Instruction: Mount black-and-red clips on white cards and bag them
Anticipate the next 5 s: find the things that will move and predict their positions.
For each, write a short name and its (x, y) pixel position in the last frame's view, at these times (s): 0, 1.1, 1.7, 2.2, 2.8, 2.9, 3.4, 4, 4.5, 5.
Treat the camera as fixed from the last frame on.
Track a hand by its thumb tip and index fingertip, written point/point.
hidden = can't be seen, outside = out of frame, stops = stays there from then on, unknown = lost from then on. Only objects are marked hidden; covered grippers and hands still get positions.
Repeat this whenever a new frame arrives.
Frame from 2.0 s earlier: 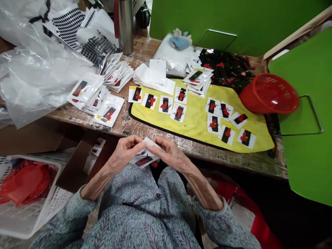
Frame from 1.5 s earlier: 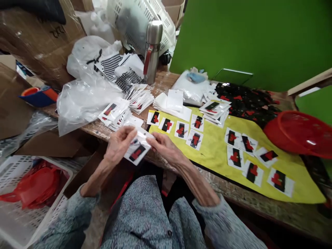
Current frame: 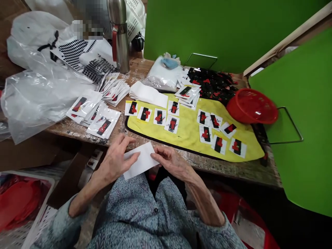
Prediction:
white clear-front plastic bag: (139, 160) (130, 150) (141, 161) (144, 161) (147, 164) (146, 165) (142, 159) (138, 155) (136, 153) (144, 160)
white card with black-and-red clip: (172, 124) (172, 124) (172, 124) (172, 124) (172, 124) (172, 124) (172, 124) (170, 124) (153, 156) (149, 159)
left hand: (137, 152)/(137, 149) (136, 157)/(133, 168) (126, 144)/(141, 152) (143, 158)/(144, 156) (152, 176)/(149, 152) (151, 173)/(148, 155) (144, 163)/(141, 153) (141, 159)/(136, 151) (141, 161)/(137, 148) (146, 166)/(146, 152)
right hand: (149, 154)/(153, 161) (146, 156)/(141, 163) (155, 156)/(150, 157) (152, 161)/(148, 158) (146, 161)/(144, 161) (146, 162)/(145, 162) (175, 126)/(178, 126) (169, 127)/(173, 128) (156, 156)/(156, 156) (150, 158)/(152, 158)

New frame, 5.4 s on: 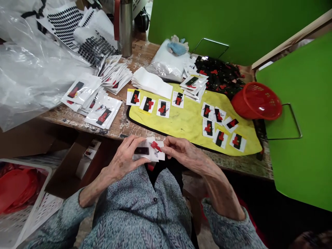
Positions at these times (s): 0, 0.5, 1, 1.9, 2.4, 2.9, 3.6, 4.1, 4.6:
white clear-front plastic bag: (145, 149) (145, 154) (140, 166) (147, 161) (143, 154) (128, 139) (107, 107) (106, 104) (102, 111)
white card with black-and-red clip: (149, 149) (141, 155) (134, 168) (139, 163) (141, 160) (128, 145) hidden hidden (100, 114)
left hand: (149, 158)/(148, 140) (150, 158)/(147, 142) (148, 154)/(144, 157) (150, 150)/(146, 155) (145, 143)/(141, 145) (126, 124)/(124, 129) (112, 115)/(111, 110) (111, 113)/(110, 106) (147, 93)/(144, 94)
right hand: (158, 148)/(163, 152) (148, 150)/(151, 152) unknown

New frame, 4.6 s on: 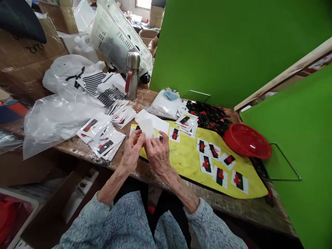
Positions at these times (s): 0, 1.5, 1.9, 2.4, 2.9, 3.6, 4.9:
white clear-front plastic bag: (146, 125) (142, 171) (137, 172) (130, 175) (143, 183) (143, 186) (135, 177)
left hand: (146, 134)/(144, 132) (148, 179)/(144, 182) (142, 182)/(139, 190) (141, 185)/(138, 194) (140, 178)/(140, 180) (145, 193)/(145, 172) (136, 181)/(134, 165)
right hand: (147, 140)/(144, 144) (144, 179)/(152, 188) (144, 181)/(145, 189) (145, 184)/(139, 182) (149, 186)/(144, 182) (141, 184)/(144, 190) (159, 143)/(162, 142)

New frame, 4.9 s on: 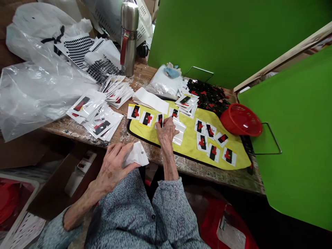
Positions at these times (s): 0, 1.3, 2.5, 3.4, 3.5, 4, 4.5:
white clear-front plastic bag: (136, 156) (136, 154) (140, 160) (147, 178) (146, 179) (144, 172) (140, 166)
white card with black-and-red clip: (161, 120) (155, 157) (142, 160) (142, 182) (139, 184) (142, 179) (138, 173)
left hand: (137, 160)/(134, 144) (138, 159)/(138, 145) (142, 167)/(144, 148) (150, 164)/(145, 167) (151, 166)/(145, 169) (148, 159)/(141, 162) (142, 152)/(136, 158)
right hand: (159, 124)/(162, 122) (156, 156)/(156, 156) (149, 158)/(149, 156) (147, 174)/(153, 173) (147, 177)/(152, 174) (152, 159)/(151, 165) (146, 158)/(150, 162)

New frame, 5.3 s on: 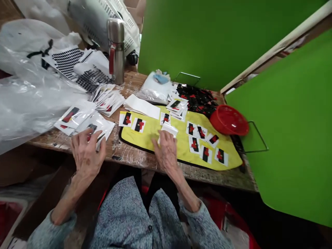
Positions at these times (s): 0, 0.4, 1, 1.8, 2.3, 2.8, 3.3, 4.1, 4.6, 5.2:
white clear-front plastic bag: (169, 131) (169, 134) (146, 173) (143, 154) (145, 157) (141, 150) (134, 157) (143, 169) (142, 171) (140, 170)
left hand: (104, 138)/(104, 131) (154, 145)/(152, 146) (154, 165)/(152, 167) (153, 165)/(148, 168) (150, 167)/(148, 171) (143, 163)/(140, 172) (138, 168)/(136, 178) (140, 164)/(142, 163) (139, 163)/(141, 165) (134, 164)/(137, 162)
right hand: (152, 139)/(153, 133) (171, 142)/(166, 142) (158, 163)/(156, 166) (149, 163)/(154, 171) (145, 170)/(147, 177) (147, 164)/(142, 162) (149, 164)/(143, 165) (154, 170)/(148, 165) (153, 172)/(147, 168) (149, 173)/(144, 169)

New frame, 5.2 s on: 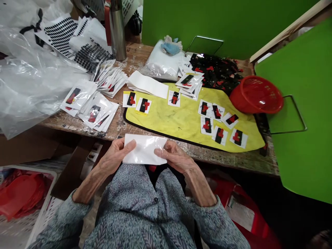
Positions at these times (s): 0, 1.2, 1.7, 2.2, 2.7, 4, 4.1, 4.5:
white clear-front plastic bag: (145, 149) (142, 148) (137, 148) (138, 146) (142, 151) (127, 139) (127, 139) (131, 141)
white card with black-and-red clip: (144, 105) (144, 105) (144, 105) (144, 105) (144, 105) (145, 109) (146, 119) (144, 128)
left hand: (138, 143)/(142, 142) (147, 157)/(138, 131) (133, 143)/(136, 141) (135, 145)/(134, 138) (143, 154)/(142, 142) (128, 142)/(127, 134) (129, 142)/(126, 134) (133, 144)/(130, 132)
right hand: (154, 152)/(149, 149) (141, 146)/(139, 145) (143, 148)/(138, 143) (141, 147)/(136, 144) (136, 148)/(139, 153) (143, 107)/(148, 104) (143, 113)/(149, 110) (143, 122)/(148, 121)

